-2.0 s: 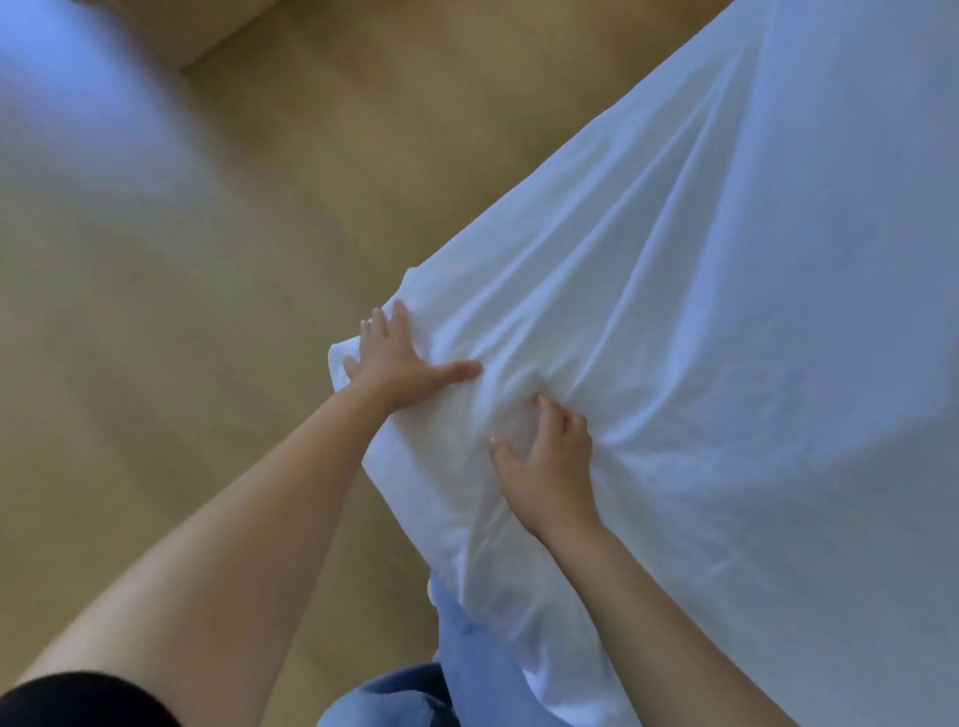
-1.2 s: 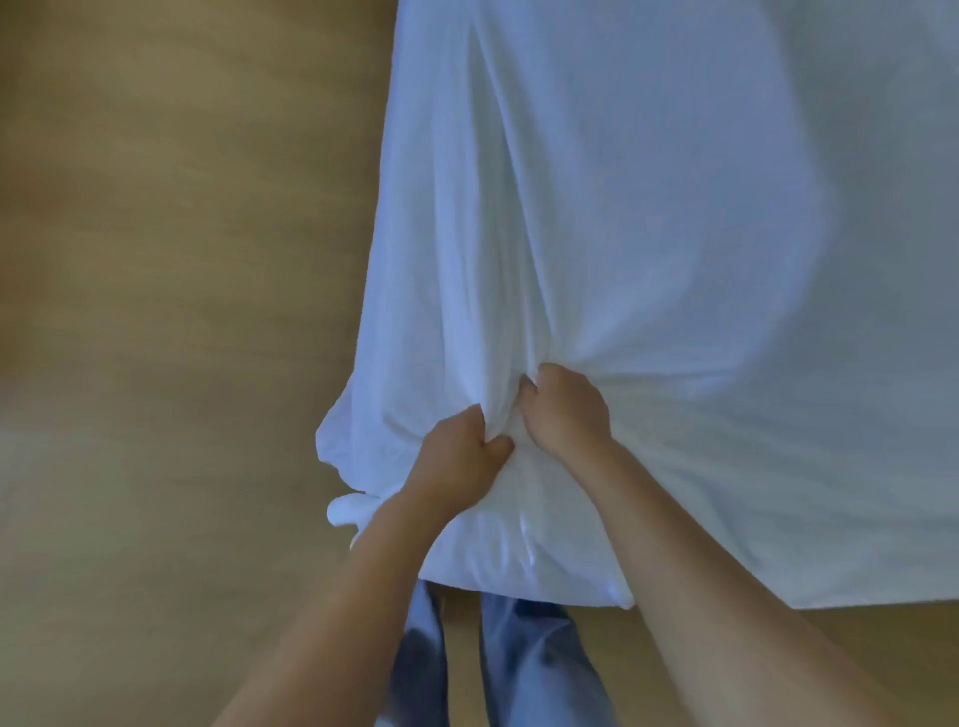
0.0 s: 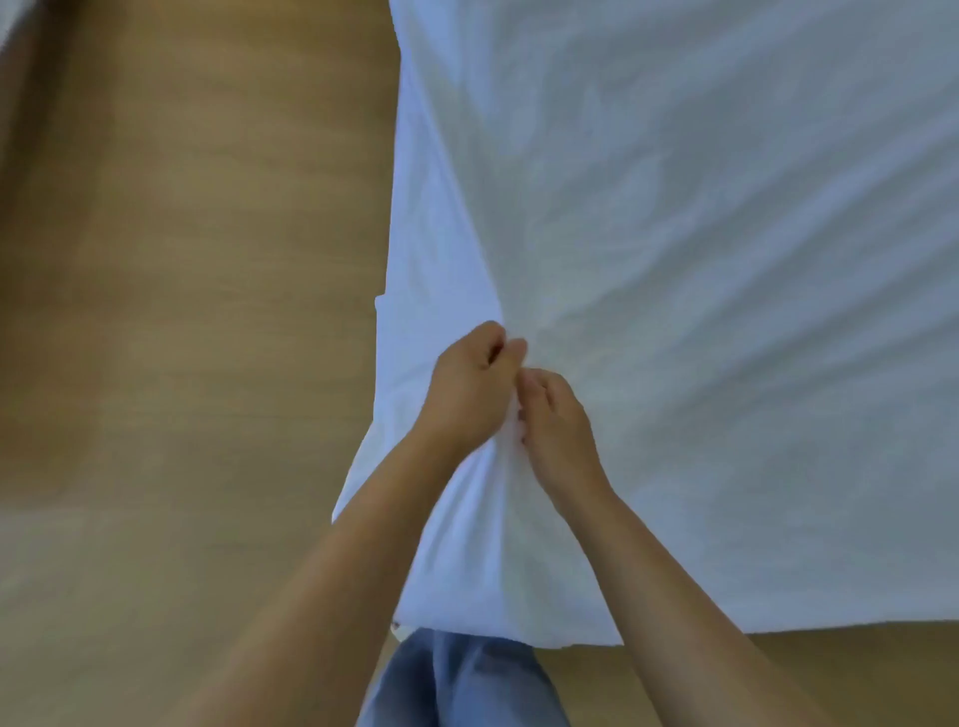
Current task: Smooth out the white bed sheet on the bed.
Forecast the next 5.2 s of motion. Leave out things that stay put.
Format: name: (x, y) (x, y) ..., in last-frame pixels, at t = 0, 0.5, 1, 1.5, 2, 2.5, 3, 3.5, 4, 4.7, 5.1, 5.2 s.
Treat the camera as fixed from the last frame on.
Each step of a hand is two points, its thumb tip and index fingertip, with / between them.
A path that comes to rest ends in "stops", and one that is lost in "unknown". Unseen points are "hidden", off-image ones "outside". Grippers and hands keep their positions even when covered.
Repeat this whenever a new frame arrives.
white bed sheet: (659, 307) (686, 259) (674, 274) (637, 257) (607, 300) (574, 286) (554, 287) (564, 293) (580, 304) (565, 274) (551, 211) (553, 184)
left hand: (513, 337)/(491, 367) (542, 298)/(512, 281) (532, 302)/(514, 311) (458, 308)/(461, 304) (420, 347)/(428, 346) (364, 323)/(365, 336) (397, 249)/(412, 266) (443, 296)/(429, 300) (449, 285)/(436, 306) (384, 319)/(395, 322) (404, 177)/(396, 213) (418, 160)/(413, 205)
right hand: (527, 366)/(515, 372) (678, 305)/(700, 329) (610, 320)/(628, 319) (478, 285)/(519, 318) (472, 348)/(465, 366) (387, 343)/(400, 376) (434, 335)/(437, 358) (486, 301)/(500, 316) (530, 311)/(545, 332) (472, 261)/(511, 285) (483, 227)/(479, 247) (528, 220)/(518, 241)

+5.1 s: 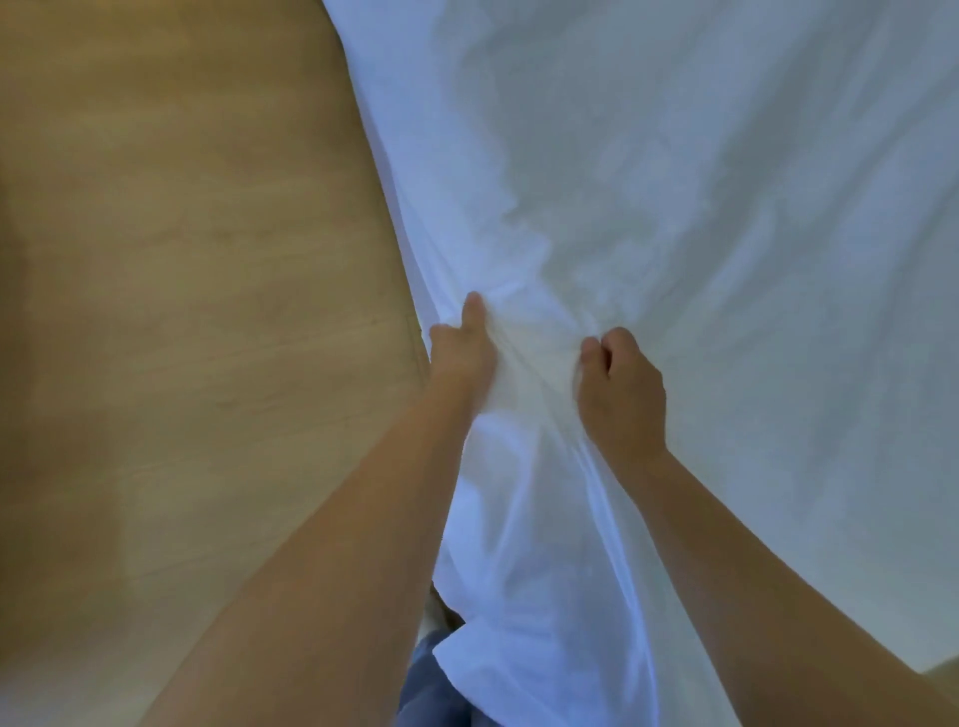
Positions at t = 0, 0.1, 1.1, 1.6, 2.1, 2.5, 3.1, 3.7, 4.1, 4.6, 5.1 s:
white bed sheet: (682, 300) (679, 267) (621, 183) (582, 92) (554, 64) outside outside outside outside outside outside
left hand: (471, 288)/(453, 318) (483, 264)/(473, 305) (438, 194)/(437, 193) (417, 176)/(413, 185) (372, 83)/(400, 94) (367, 5)/(365, 34) outside outside (345, 20)/(331, 47) outside outside
right hand: (596, 334)/(600, 361) (652, 315)/(650, 347) (473, 195)/(521, 179) (525, 129)/(563, 145) (424, 91)/(468, 83) (387, 34)/(409, 58) outside (413, 7)/(459, 18) outside outside outside

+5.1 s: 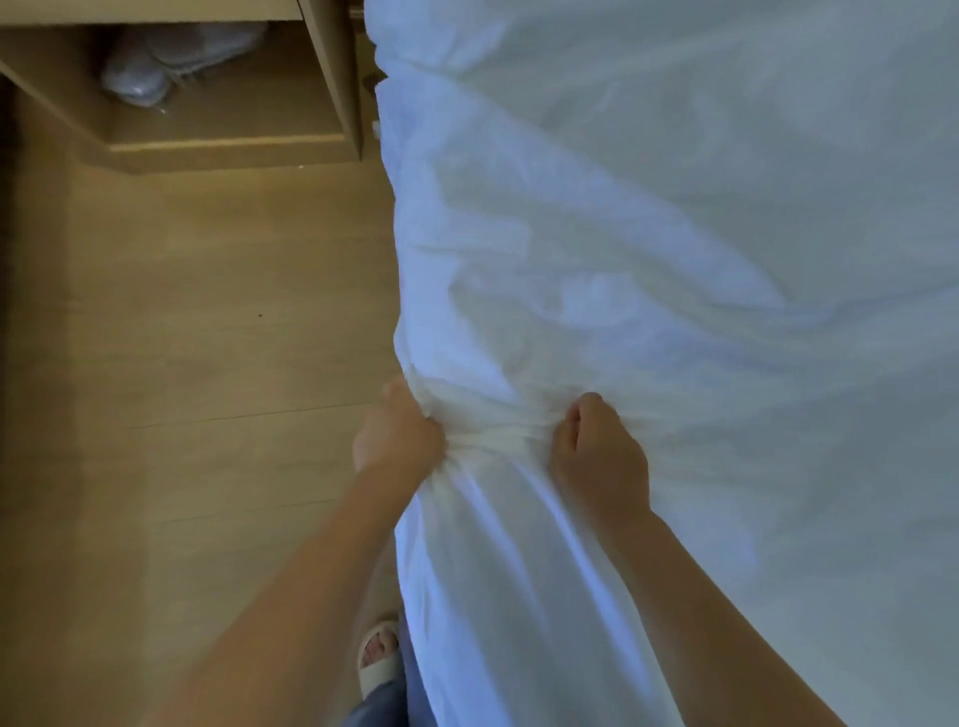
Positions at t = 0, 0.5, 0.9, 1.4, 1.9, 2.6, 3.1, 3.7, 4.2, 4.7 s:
white bed sheet: (682, 330) (660, 237) (735, 135) (685, 183) (636, 168) (577, 72) outside (600, 14) outside outside
left hand: (420, 418)/(412, 400) (454, 266)/(446, 277) (540, 132)/(527, 167) (494, 201)/(413, 219) (353, 192)/(349, 223) (402, 52)/(391, 82) (401, 20)/(390, 27) (414, 58)/(408, 40) outside/(348, 12) outside
right hand: (566, 411)/(570, 412) (522, 263)/(548, 217) (640, 92)/(634, 113) (624, 240)/(624, 247) (485, 233)/(511, 179) (455, 125)/(473, 117) outside (476, 59)/(515, 18) outside/(502, 8) outside

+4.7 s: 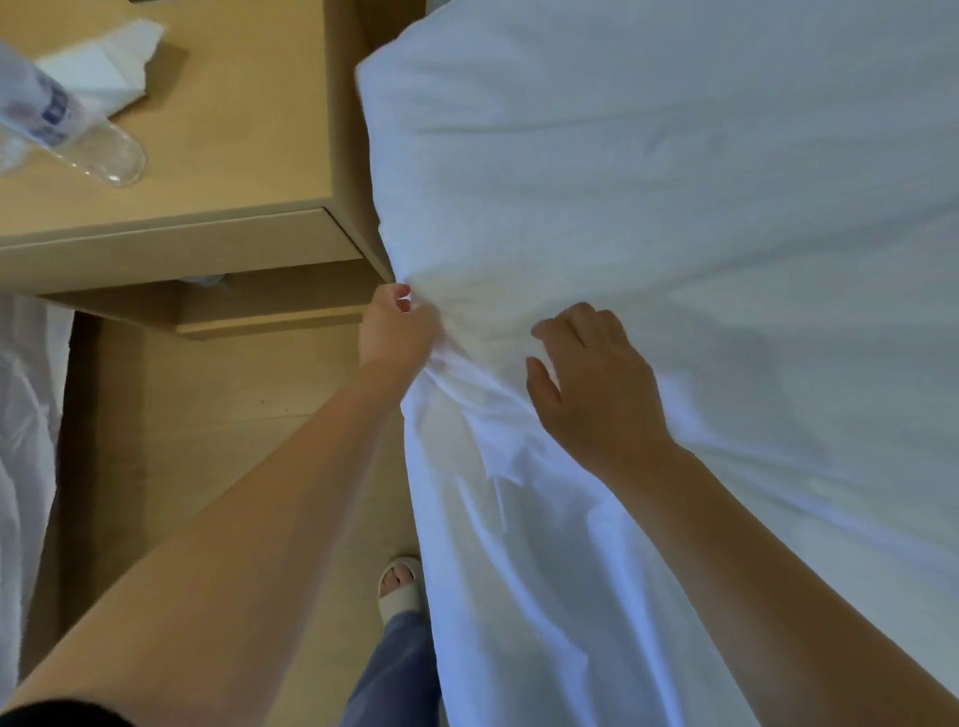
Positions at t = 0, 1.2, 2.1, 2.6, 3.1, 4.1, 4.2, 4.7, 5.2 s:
white bed sheet: (682, 315) (618, 84) outside (675, 49) (721, 88) outside outside (930, 27) (789, 174)
left hand: (422, 306)/(410, 293) (394, 76)/(389, 77) outside outside (576, 13)/outside outside outside outside (617, 208)/(626, 213)
right hand: (543, 360)/(547, 339) (507, 134)/(514, 147) outside outside (564, 120)/(641, 106) outside outside outside (785, 264)/(850, 329)

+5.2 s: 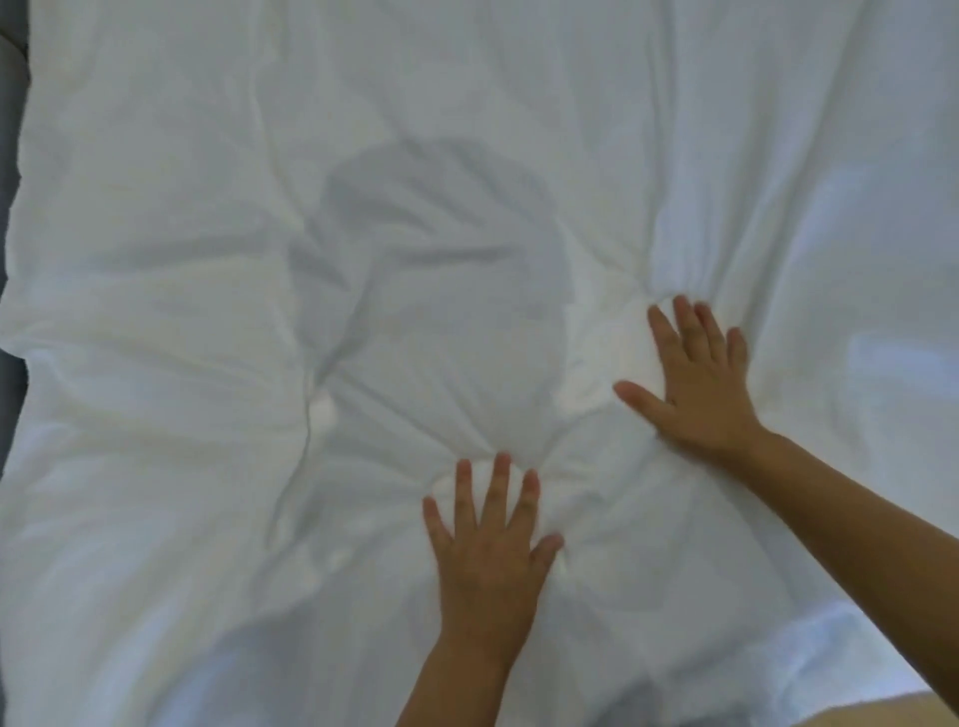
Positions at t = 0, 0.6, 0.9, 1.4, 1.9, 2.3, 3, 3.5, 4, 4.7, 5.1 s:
white bed sheet: (494, 345) (594, 441) (660, 427) (799, 405) outside outside outside outside outside outside outside
left hand: (556, 546)/(524, 506) (617, 575)/(584, 514) (713, 610)/(687, 565) (863, 584)/(829, 516) outside outside outside outside outside outside outside
right hand: (620, 380)/(652, 304) (670, 496)/(683, 505) (812, 569)/(797, 505) (917, 497)/(918, 489) outside outside outside outside outside outside outside

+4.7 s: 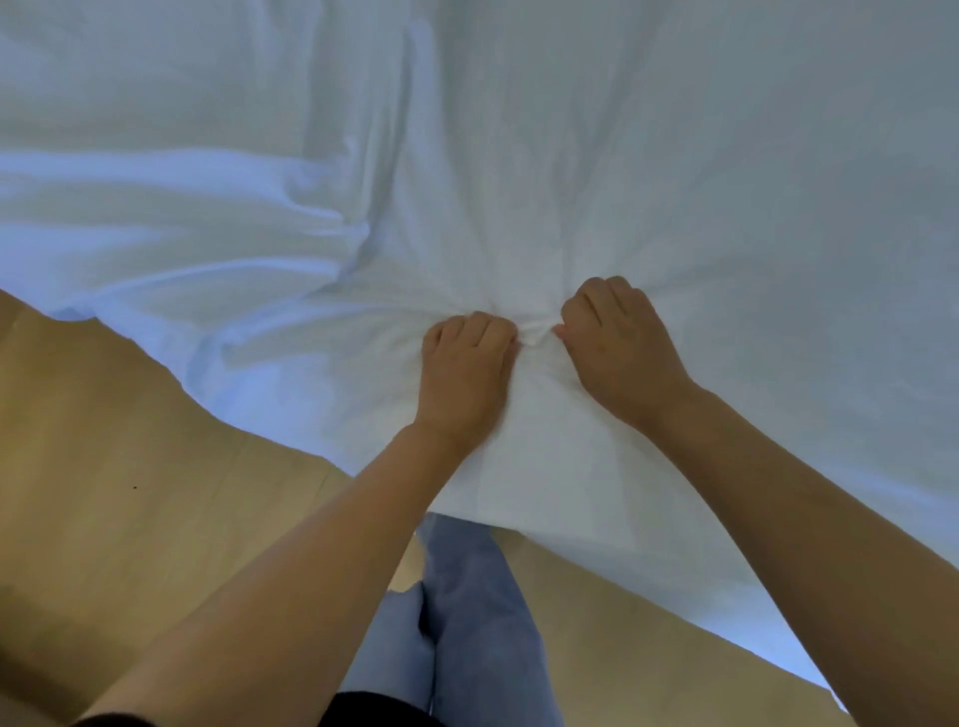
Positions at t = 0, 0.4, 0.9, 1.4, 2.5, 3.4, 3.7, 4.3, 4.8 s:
white bed sheet: (539, 255) (624, 293) (725, 357) (897, 442) (900, 419) (922, 454) outside outside outside
left hand: (501, 344)/(496, 353) (671, 374)/(650, 392) (693, 536)/(690, 510) (839, 560)/(851, 580) (892, 647)/(822, 601) outside/(939, 643) outside outside outside
right hand: (568, 313)/(582, 320) (726, 352)/(748, 355) (765, 537)/(770, 512) (861, 533)/(858, 535) (870, 545)/(852, 539) outside outside outside outside

